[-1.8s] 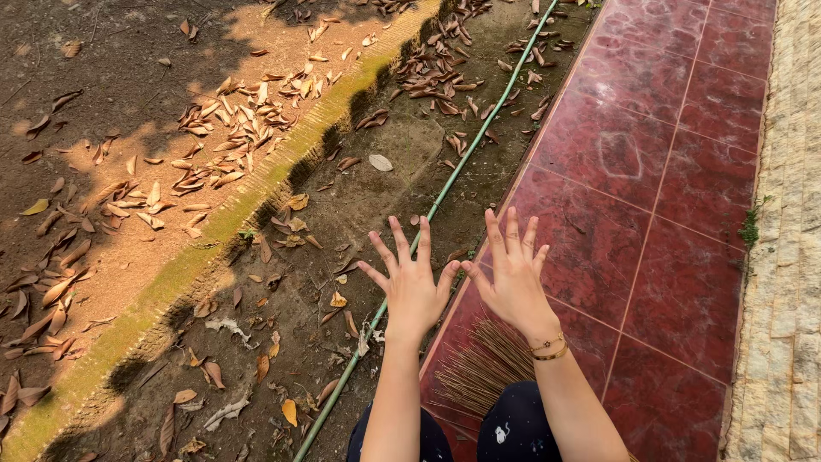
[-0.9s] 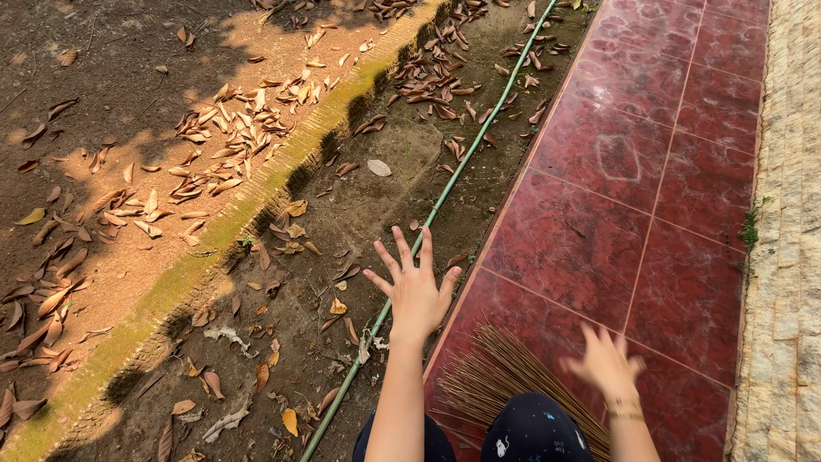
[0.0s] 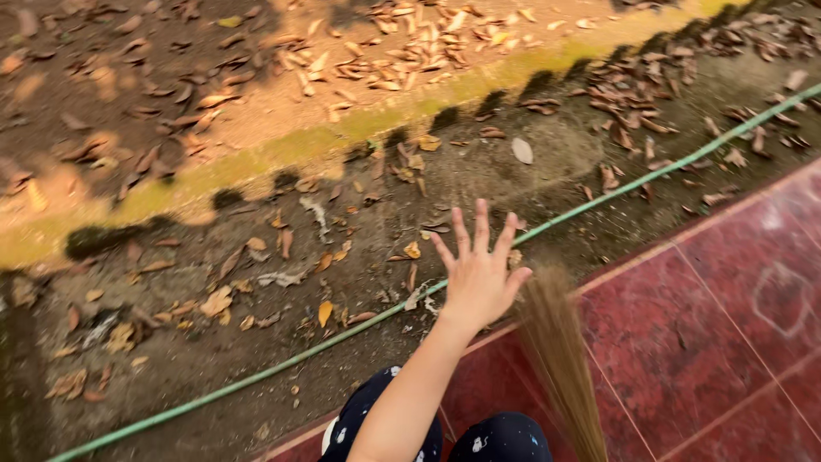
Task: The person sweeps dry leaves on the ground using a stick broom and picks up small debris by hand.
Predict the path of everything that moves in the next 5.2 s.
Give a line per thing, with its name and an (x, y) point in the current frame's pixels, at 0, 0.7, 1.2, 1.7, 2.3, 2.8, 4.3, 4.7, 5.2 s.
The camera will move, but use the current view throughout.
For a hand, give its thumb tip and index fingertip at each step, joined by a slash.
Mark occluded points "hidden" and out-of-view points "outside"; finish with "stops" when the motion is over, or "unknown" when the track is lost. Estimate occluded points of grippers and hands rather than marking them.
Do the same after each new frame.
stick broom: (567, 379) outside outside hidden hidden hidden hidden hidden hidden
pile of dry leaves: (289, 263) (289, 263) (289, 263) (256, 240) (245, 222) (257, 208) (199, 91) stops
left hand: (530, 272)/(512, 214) (231, 347)/(160, 305) outside outside outside outside unknown
right hand: (575, 424)/(599, 429) (378, 334)/(380, 335) outside outside outside outside outside unknown

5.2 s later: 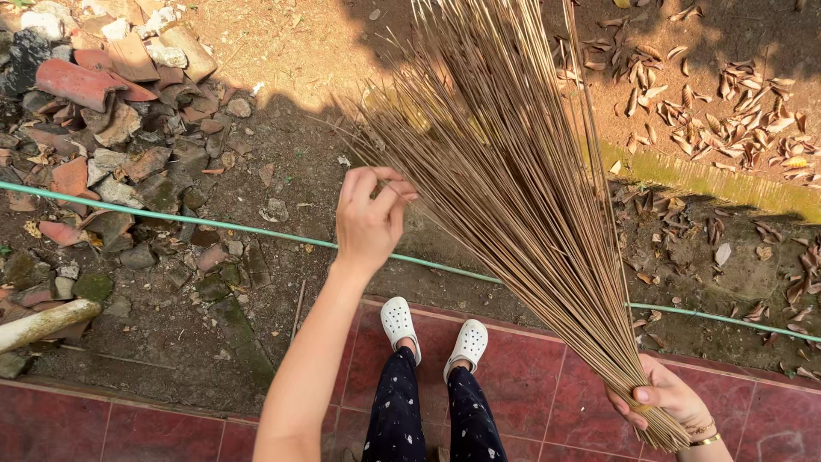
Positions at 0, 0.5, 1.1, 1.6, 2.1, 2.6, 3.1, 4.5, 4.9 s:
stick broom: (532, 218) (544, 220) (542, 228) (553, 249) (549, 255) (539, 249) (547, 254) (545, 229) (545, 237)
left hand: (409, 193)/(408, 188) (424, 213)/(421, 196) (376, 166)/(379, 174) (160, 100)/(163, 89) (240, 132)/(222, 93) (389, 149)/(382, 154) (219, 62)/(221, 46) (337, 205)/(336, 193) (327, 213)/(330, 201)
right hand: (638, 389)/(608, 376) (634, 401)/(602, 381) (632, 405)/(601, 383) (640, 414)/(604, 391) (635, 417)/(607, 394) (626, 419)/(598, 398) (636, 419)/(608, 395) (622, 404)/(589, 376) (623, 411)/(588, 381)

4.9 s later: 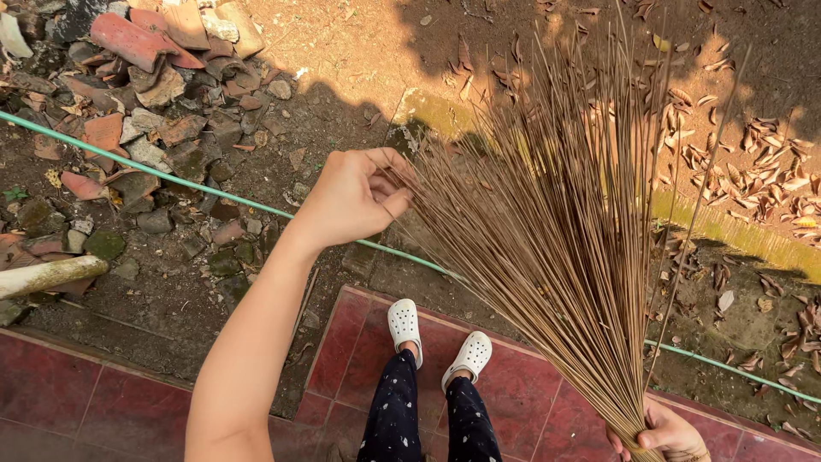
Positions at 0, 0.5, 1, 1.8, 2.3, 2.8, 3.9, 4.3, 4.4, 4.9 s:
stick broom: (577, 257) (567, 255) (580, 262) (589, 242) (600, 282) (412, 208) (415, 186) (584, 240) (620, 239) (591, 223)
pile of dry leaves: (693, 269) (693, 269) (693, 269) (693, 269) (693, 269) (640, 253) (646, 217) (665, 248) stops
left hand: (405, 196)/(408, 185) (387, 138)/(388, 140) (154, 68)/(139, 61) (442, 217)/(448, 218) unknown
right hand: (643, 435)/(604, 403) (635, 433)/(601, 401) (644, 439)/(608, 403) (636, 415)/(600, 397) (638, 403)/(610, 392) (425, 267)/(424, 264) (413, 232)/(413, 237) (555, 261)/(554, 272) (560, 268)/(558, 278) (566, 251)/(563, 260)

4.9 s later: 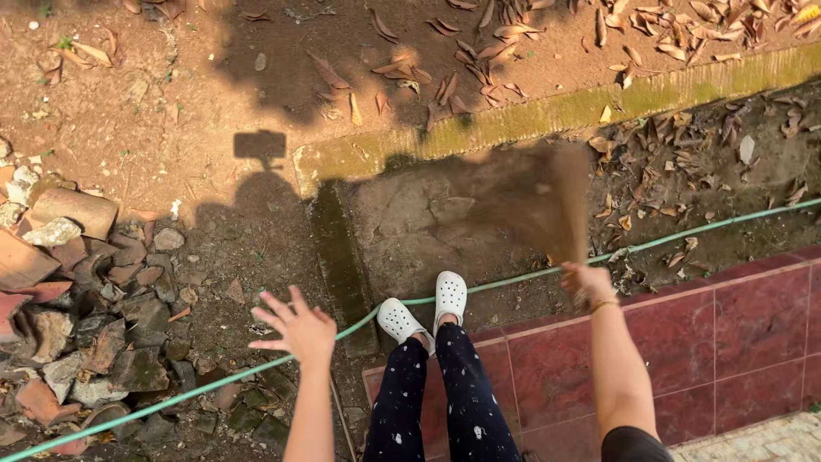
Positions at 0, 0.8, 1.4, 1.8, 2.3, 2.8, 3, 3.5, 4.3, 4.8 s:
stick broom: (573, 218) (656, 54) (430, 65) (561, 21) (735, 89) (655, 192) (819, 181) (684, 215) (680, 229) (708, 229)
pile of dry leaves: (667, 160) (688, 156) (688, 156) (688, 156) (688, 156) (663, 174) (735, 158) (735, 157) outside outside
left hand: (316, 312)/(292, 288) (404, 261)/(376, 243) (395, 201)/(368, 179) (380, 123)/(358, 93) (460, 105)/(450, 69) (601, 133)/(599, 101) (602, 132)/(604, 97) (680, 129)/(688, 96) outside outside
right hand: (561, 267)/(563, 274) (636, 110)/(627, 114) (469, 114)/(467, 119) (570, 116)/(565, 126) (686, 170)/(686, 180) (662, 246)/(659, 252) (756, 224)/(755, 234) (686, 261)/(683, 265) (683, 205)/(680, 202) (709, 187)/(700, 182)

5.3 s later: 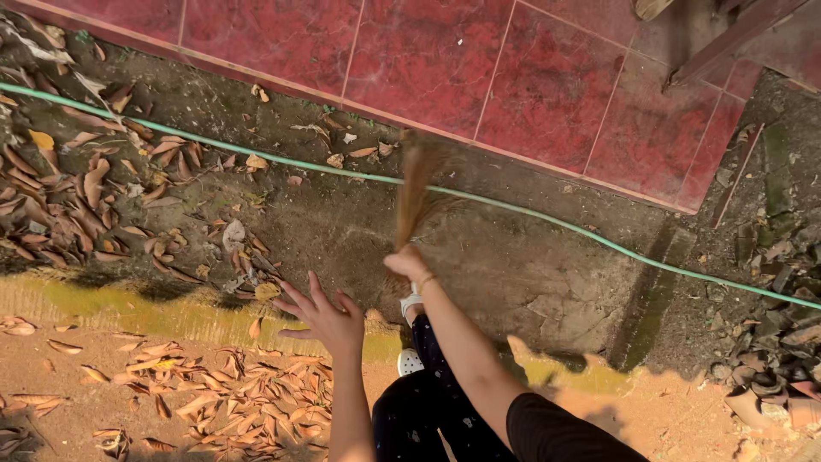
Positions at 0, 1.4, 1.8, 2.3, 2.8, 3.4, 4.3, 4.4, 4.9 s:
stick broom: (413, 205) (285, 179) (102, 153) outside (248, 245) (174, 237) (197, 256) (262, 260) outside
pile of dry leaves: (115, 199) (35, 194) (31, 199) (58, 196) (33, 196) outside outside outside outside
left hand: (336, 294)/(309, 273) (73, 297)/(23, 284) (32, 315)/outside (43, 323)/(0, 341) (194, 315)/(174, 345) (292, 335)/(285, 366) (259, 299)/(267, 324) (250, 294)/(258, 319) (219, 266)/(223, 299)
right hand: (390, 261)/(398, 261) (237, 214)/(244, 219) (158, 230)/(165, 225) (54, 184)/(65, 189) (262, 189)/(264, 177) (217, 169)/(225, 163) (194, 182)/(200, 174) (246, 192)/(251, 188) outside

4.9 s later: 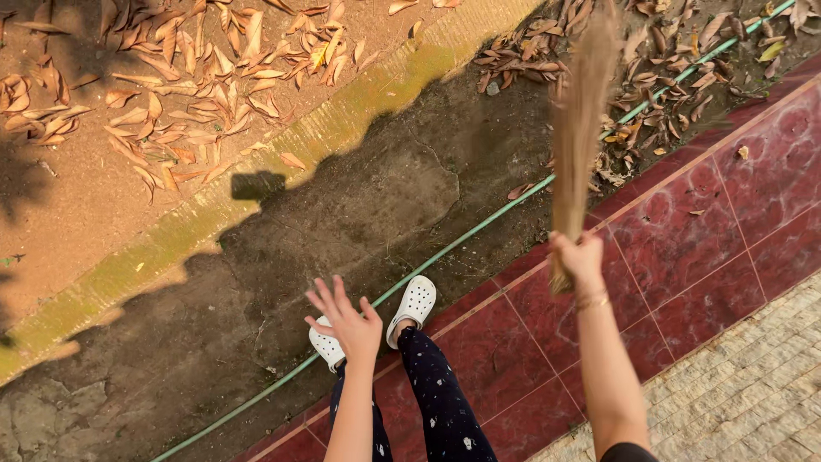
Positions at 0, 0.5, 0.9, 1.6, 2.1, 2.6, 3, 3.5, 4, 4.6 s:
stick broom: (577, 148) (317, 265) (280, 264) (294, 271) (318, 249) (402, 250) (412, 299) (702, 159) (622, 238) (603, 235)
pile of dry leaves: (629, 77) (582, 153) (582, 153) (582, 153) (582, 153) (582, 153) (582, 153) (591, 71) (588, 77) (629, 52)
left hand: (364, 299)/(336, 277) (325, 299)/(312, 281) (285, 264)/(265, 256) (300, 266)/(282, 261) (325, 243)/(308, 238) (407, 288)/(429, 256) (387, 341)/(362, 295) (472, 272)/(459, 254) (537, 223)/(527, 207) (557, 158)/(555, 145)
right hand: (547, 239)/(550, 239) (354, 309)/(343, 318) (384, 276)/(380, 260) (390, 259)/(390, 254) (463, 211)/(463, 192) (463, 249)/(424, 266) (436, 378)/(427, 350) (659, 211)/(668, 211) (628, 281)/(632, 285) (612, 280)/(611, 280)

